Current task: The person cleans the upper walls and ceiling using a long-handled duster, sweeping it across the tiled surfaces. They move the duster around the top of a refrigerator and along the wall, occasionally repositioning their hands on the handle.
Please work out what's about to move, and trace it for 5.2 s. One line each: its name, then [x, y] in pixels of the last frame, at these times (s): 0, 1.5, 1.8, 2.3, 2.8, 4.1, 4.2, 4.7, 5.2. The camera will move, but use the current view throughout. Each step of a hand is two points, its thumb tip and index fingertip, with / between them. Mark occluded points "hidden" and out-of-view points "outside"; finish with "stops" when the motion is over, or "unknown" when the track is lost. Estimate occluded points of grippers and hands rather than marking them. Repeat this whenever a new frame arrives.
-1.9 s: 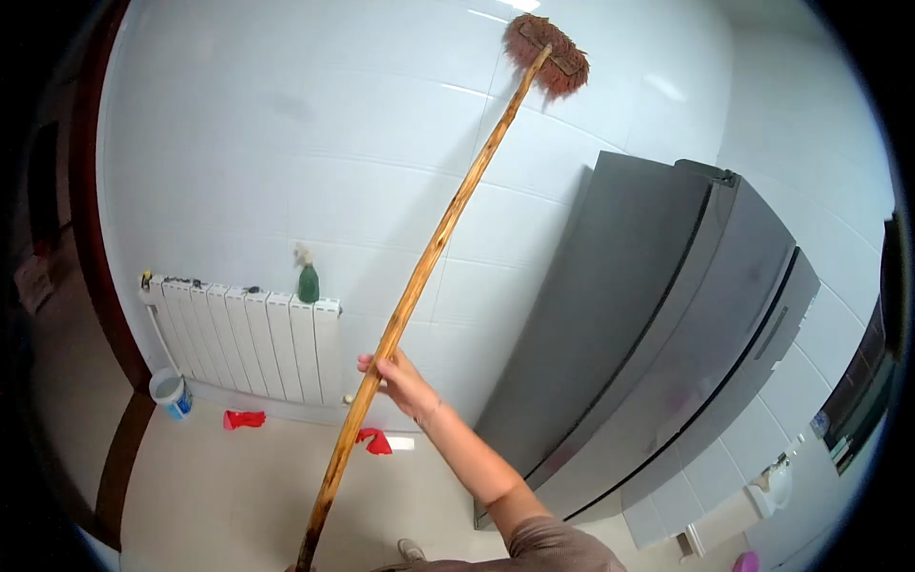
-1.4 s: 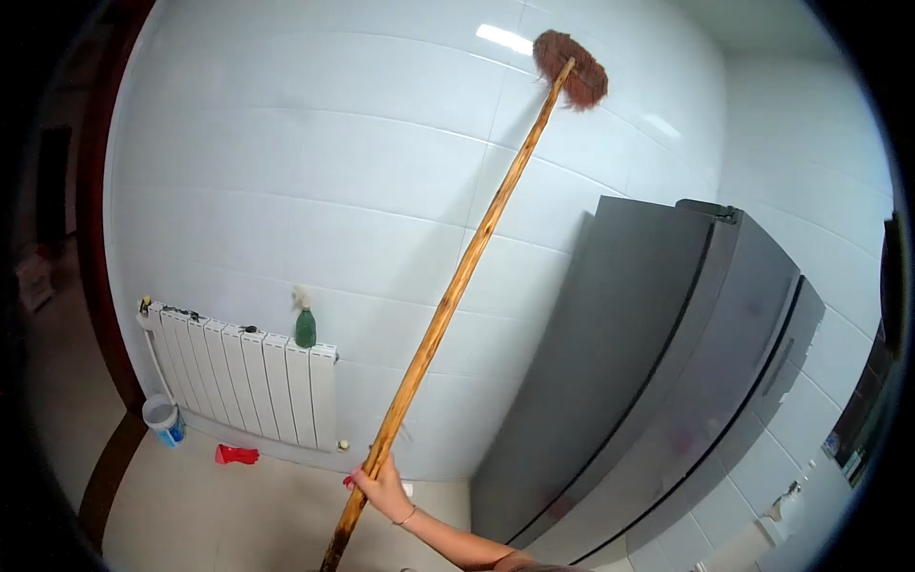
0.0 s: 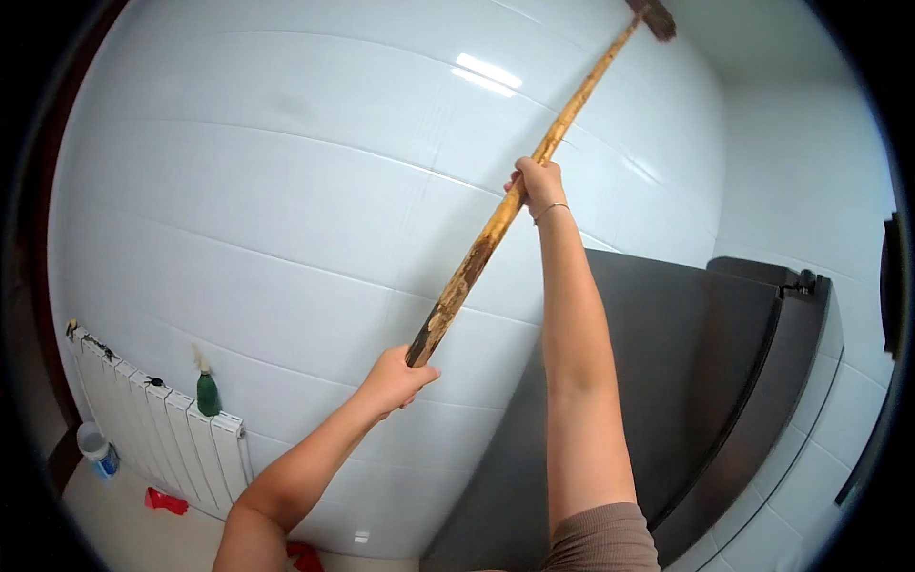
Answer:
long wooden-handled duster mop: [562, 126] [527, 116] [557, 143] [519, 154] [497, 175] [492, 194] [484, 186] [584, 159] [632, 169]
left hand: [437, 368]/[416, 373] [395, 364]/[378, 365] [417, 340]/[402, 340] [408, 328]/[394, 324] [371, 322]/[363, 316] outside outside [418, 363]/[401, 365] [515, 255]/[502, 255]
right hand: [519, 160]/[516, 165] [483, 165]/[482, 170] [510, 169]/[510, 174] [514, 171]/[518, 174] [526, 178]/[533, 178] [347, 417]/[366, 385] [349, 378]/[367, 360] [531, 186]/[529, 193] [597, 172]/[594, 174]

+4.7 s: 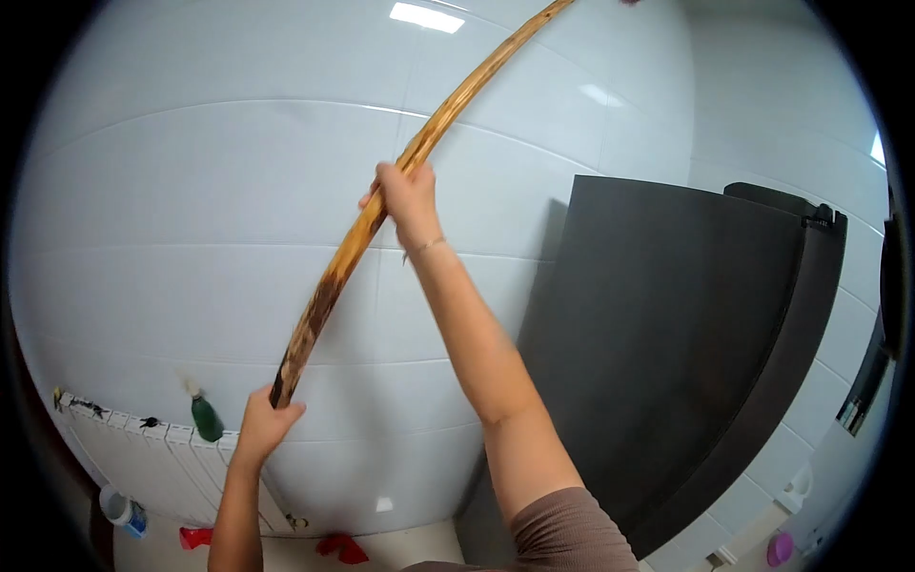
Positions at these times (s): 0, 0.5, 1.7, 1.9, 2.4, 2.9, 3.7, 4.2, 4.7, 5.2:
long wooden-handled duster mop: [456, 103] [553, 96] [359, 229] [341, 202] [476, 154] [512, 137] [268, 299] [312, 235] [436, 171] [248, 147]
left hand: [297, 405]/[282, 409] [391, 251]/[377, 253] outside outside [246, 414]/[235, 406] [254, 288]/[239, 282] unknown
right hand: [377, 166]/[380, 174] [512, 104]/[511, 106] [215, 540]/[221, 512] [211, 461]/[222, 430] [374, 213]/[373, 219] [464, 138]/[460, 142] [103, 528]/[106, 503] [175, 366]/[194, 345] [373, 160]/[367, 168] [106, 181]/[102, 203]

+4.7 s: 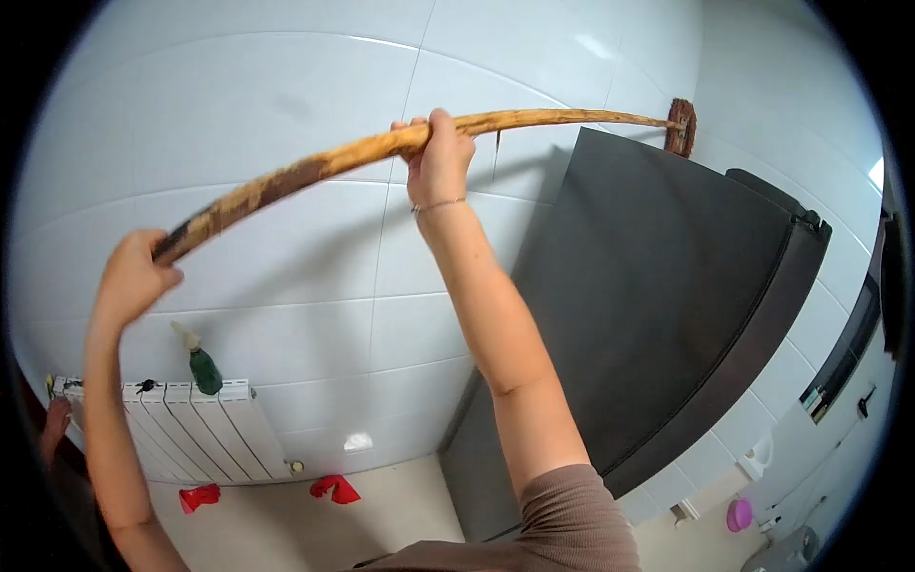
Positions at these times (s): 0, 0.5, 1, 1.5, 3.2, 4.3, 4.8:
long wooden-handled duster mop: [512, 119] [362, 65] [95, 259] [158, 270] hidden hidden hidden
right hand: [439, 99]/[429, 106] [165, 83]/[150, 114] unknown

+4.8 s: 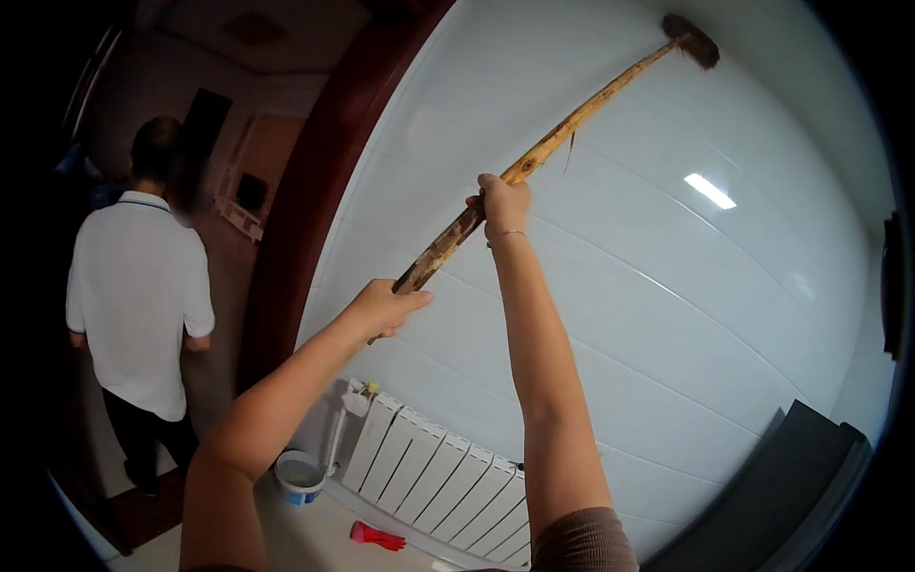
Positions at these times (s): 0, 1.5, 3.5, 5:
long wooden-handled duster mop: [559, 134] [523, 161] [375, 270] hidden
left hand: [429, 295]/[405, 306] [452, 416]/[436, 453] unknown
right hand: [483, 172]/[489, 179] [449, 245]/[465, 231] outside unknown

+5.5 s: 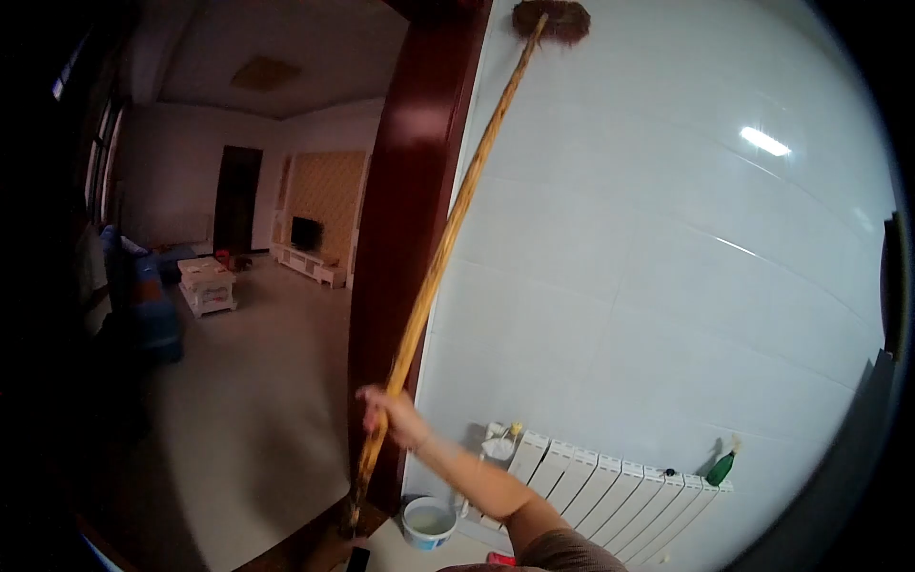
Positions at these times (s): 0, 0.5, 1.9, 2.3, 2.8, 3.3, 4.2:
long wooden-handled duster mop: [452, 229] [507, 94] [545, 270] [581, 184] [594, 160] [566, 281] [665, 184]
left hand: [366, 535]/[357, 540] [450, 303]/[438, 318] outside [498, 419]/[486, 431] [532, 341]/[521, 353] [415, 564]/[408, 562] [595, 353]/[589, 377]
right hand: [368, 389]/[360, 389] [472, 116]/[471, 127] [409, 500]/[400, 487] [521, 328]/[538, 299] [538, 253]/[579, 227] [426, 519]/[466, 491] [624, 261]/[647, 245]

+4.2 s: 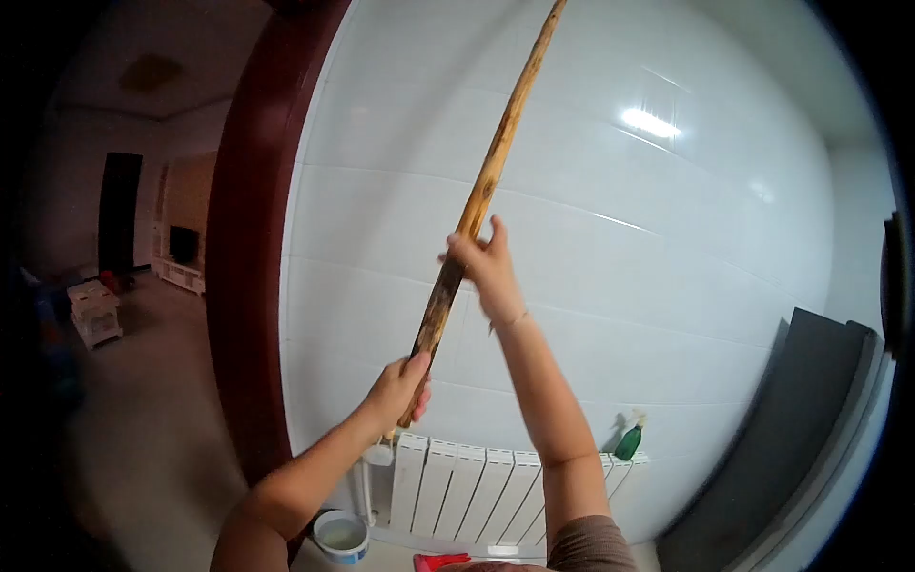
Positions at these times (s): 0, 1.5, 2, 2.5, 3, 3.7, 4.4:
long wooden-handled duster mop: [503, 139] [391, 276] [467, 258] [549, 242] [499, 451] [591, 442] [558, 476]
left hand: [426, 350]/[426, 379] outside outside [410, 523]/[407, 530] unknown
right hand: [452, 235]/[488, 216] [278, 565]/[300, 539] [344, 500]/[376, 470] [450, 392]/[482, 380] outside outside outside

